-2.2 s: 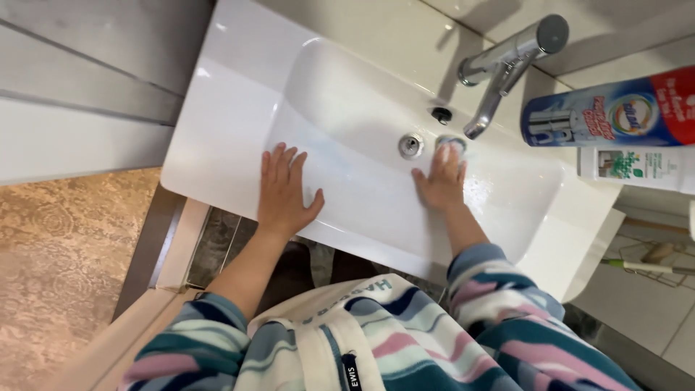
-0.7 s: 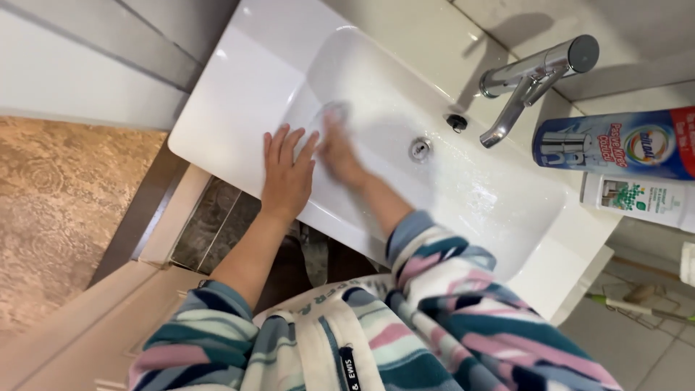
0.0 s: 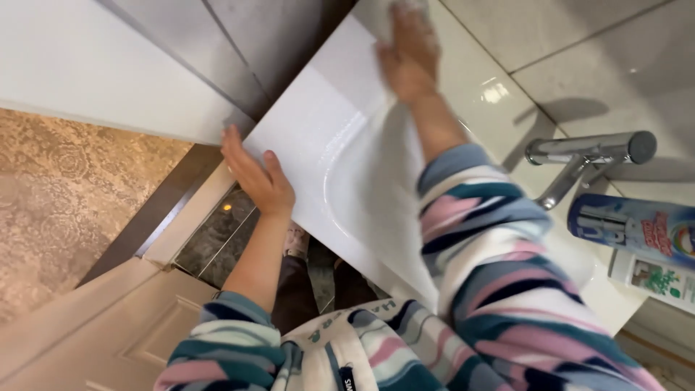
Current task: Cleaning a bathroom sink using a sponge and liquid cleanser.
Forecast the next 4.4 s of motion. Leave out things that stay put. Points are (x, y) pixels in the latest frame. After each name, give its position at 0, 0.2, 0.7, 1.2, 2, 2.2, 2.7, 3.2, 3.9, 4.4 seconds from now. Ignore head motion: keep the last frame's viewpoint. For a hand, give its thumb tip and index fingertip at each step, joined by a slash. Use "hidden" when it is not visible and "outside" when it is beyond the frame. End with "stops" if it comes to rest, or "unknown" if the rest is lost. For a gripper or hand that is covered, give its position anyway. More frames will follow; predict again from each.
blue and yellow sponge: (409, 11) (293, 130) outside outside (460, 11) (518, 70) (517, 85) (474, 111) (405, 120) (433, 174)
left hand: (266, 148)/(232, 124) (284, 144)/(251, 116) (287, 128)/(252, 105) (292, 123)/(254, 98) (297, 132)/(259, 104) (295, 132)/(256, 106) (329, 171)/(327, 131) stops
right hand: (369, 57)/(374, 22) (310, 147)/(294, 119) (411, 17)/outside (430, 7)/outside (464, 46)/(474, 29) (499, 82)/(513, 64) (480, 99)/(504, 81) (418, 123)/(457, 100) (375, 134)/(405, 111) (383, 176)/(407, 157)

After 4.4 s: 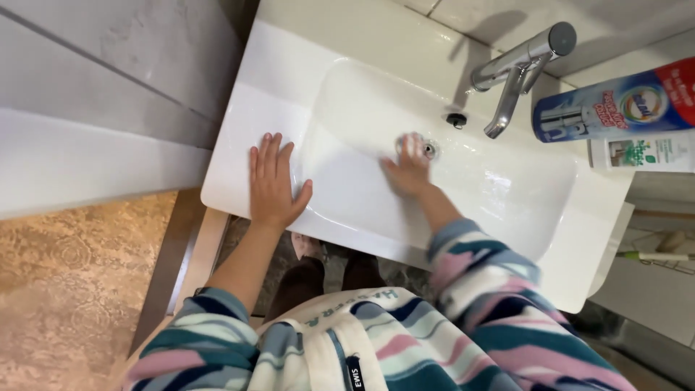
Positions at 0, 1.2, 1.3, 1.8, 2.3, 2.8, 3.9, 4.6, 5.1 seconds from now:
blue and yellow sponge: (410, 147) (333, 197) (323, 190) (375, 211) (460, 212) (467, 206) (437, 212) stops
blue and red cleanser bottle: (622, 106) (622, 106) (622, 106) (622, 106) (622, 106) (622, 106) (423, 227) (390, 219) (384, 217)
chrome faucet lever: (534, 73) (534, 73) (534, 73) (534, 73) (534, 73) (534, 73) (525, 62) (516, 58) (516, 58)
left hand: (308, 180)/(289, 144) (296, 175)/(276, 143) (297, 176)/(278, 143) (317, 176)/(300, 143) (321, 180)/(307, 146) (541, 180)/(554, 132) (456, 245)/(420, 195) (424, 239)/(391, 190) (414, 240)/(386, 198)
right hand: (366, 165)/(382, 140) (321, 211)/(333, 193) (298, 215)/(322, 186) (357, 240)/(379, 214) (438, 225)/(447, 211) (445, 220)/(448, 197) (562, 68)/(507, 64) (458, 128)/(425, 134) (426, 153)/(409, 150)

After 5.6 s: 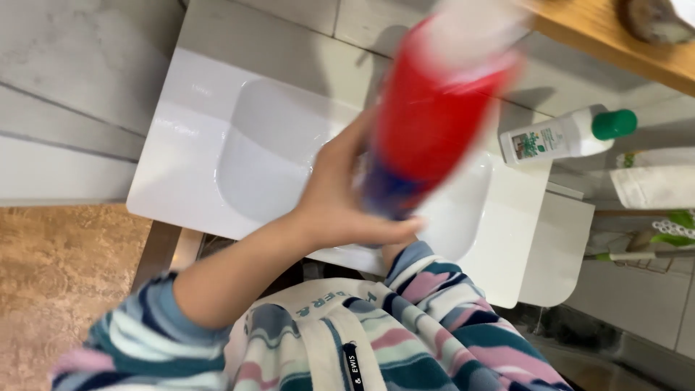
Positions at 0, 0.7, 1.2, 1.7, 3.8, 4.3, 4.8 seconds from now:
blue and red cleanser bottle: (432, 114) outside outside outside stops
left hand: (414, 225)/(396, 110) outside outside outside unknown
right hand: (354, 172)/(351, 165) (369, 185)/(374, 163) (358, 198)/(356, 181) (332, 203)/(326, 190) (371, 184)/(368, 173) (345, 175)/(340, 168) (366, 161)/(356, 147)

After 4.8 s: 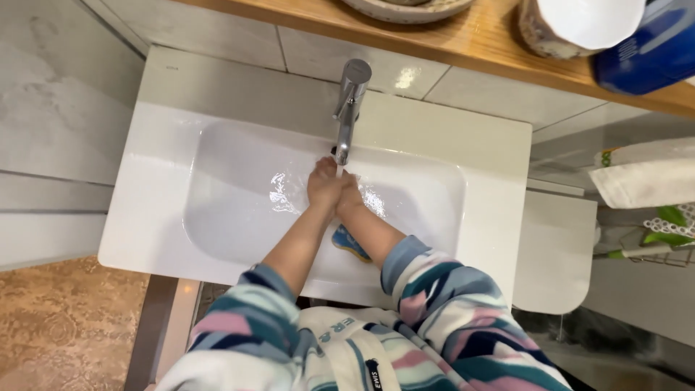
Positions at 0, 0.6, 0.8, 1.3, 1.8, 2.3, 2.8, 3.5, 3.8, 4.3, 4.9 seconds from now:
blue and yellow sponge: (349, 242) (349, 242) (349, 242) (349, 242) (361, 236) (373, 185) (340, 134) (346, 128) (349, 132) (348, 116) (364, 80)
left hand: (349, 174)/(337, 166) (330, 174)/(328, 174) (329, 169)/(334, 172) (319, 153)/(317, 172) (346, 102)/(344, 125) (280, 179)/(276, 185) (291, 206)/(289, 206) (312, 133)/(307, 130) (342, 97)/(330, 78) (339, 104)/(328, 99) (286, 190)/(284, 183)
right hand: (341, 173)/(330, 161) (319, 205)/(314, 179) (324, 204)/(318, 178) (328, 215)/(318, 184) (375, 246)/(355, 220) (365, 189)/(371, 181) (336, 119)/(334, 117) (340, 115)/(353, 121) (339, 130)/(340, 124) (343, 116)/(337, 118) (333, 104)/(378, 49)

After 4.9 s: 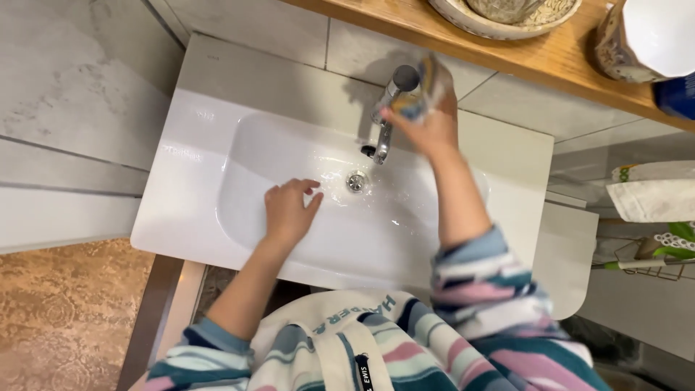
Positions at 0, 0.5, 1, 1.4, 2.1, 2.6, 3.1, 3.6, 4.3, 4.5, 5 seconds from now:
blue and yellow sponge: (418, 96) (391, 97) (393, 108) (405, 147) (418, 194) (347, 210) (390, 196) (358, 188) (309, 168) (296, 162) (324, 242)
left hand: (320, 194)/(317, 187) (327, 194)/(327, 187) (379, 110)/(368, 107) (369, 123)/(370, 117) (380, 132)/(364, 128) (267, 203)/(252, 174) (288, 231)/(279, 196) (296, 243)/(292, 211) (281, 227)/(269, 196) (247, 207)/(232, 170) (232, 207)/(227, 195)
right hand: (379, 115)/(430, 65) (379, 116)/(370, 105) (385, 131)/(383, 108) (403, 90)/(394, 85) (390, 214)/(416, 188) (330, 229)/(346, 201) (353, 218)/(379, 190) (332, 210)/(363, 185) (264, 243)/(259, 216) (285, 176)/(303, 158) (315, 253)/(317, 246)

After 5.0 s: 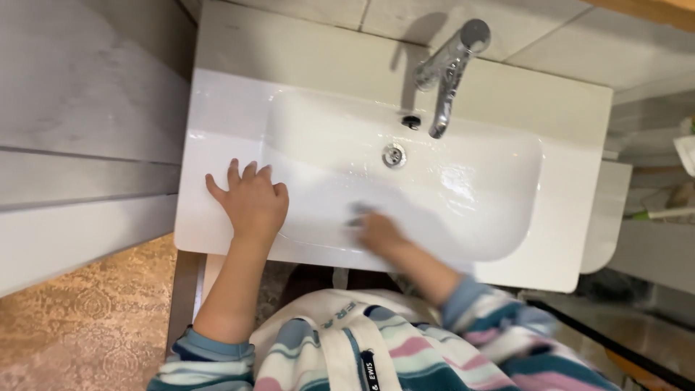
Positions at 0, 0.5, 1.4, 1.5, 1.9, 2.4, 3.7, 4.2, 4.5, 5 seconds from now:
blue and yellow sponge: (364, 217) (391, 200) (439, 170) (455, 181) (532, 233) (534, 248) (514, 83) (496, 77) (516, 83) (496, 89)
left hand: (273, 188)/(265, 175) (364, 208)/(354, 208) (390, 216)/(379, 220) (391, 216)/(382, 217) (412, 226)/(396, 231) (410, 215)/(396, 206) (429, 195)/(423, 195) (505, 44)/(509, 15) (450, 42)/(452, 49) (452, 37)/(457, 33)
right hand: (355, 229)/(354, 221) (359, 244)/(349, 236) (409, 201)/(431, 167) (376, 229)/(384, 199) (505, 257)/(513, 228) (493, 268)/(517, 240) (492, 88)/(519, 68) (489, 85)/(498, 62) (501, 88)/(496, 73) (479, 106)/(491, 80)

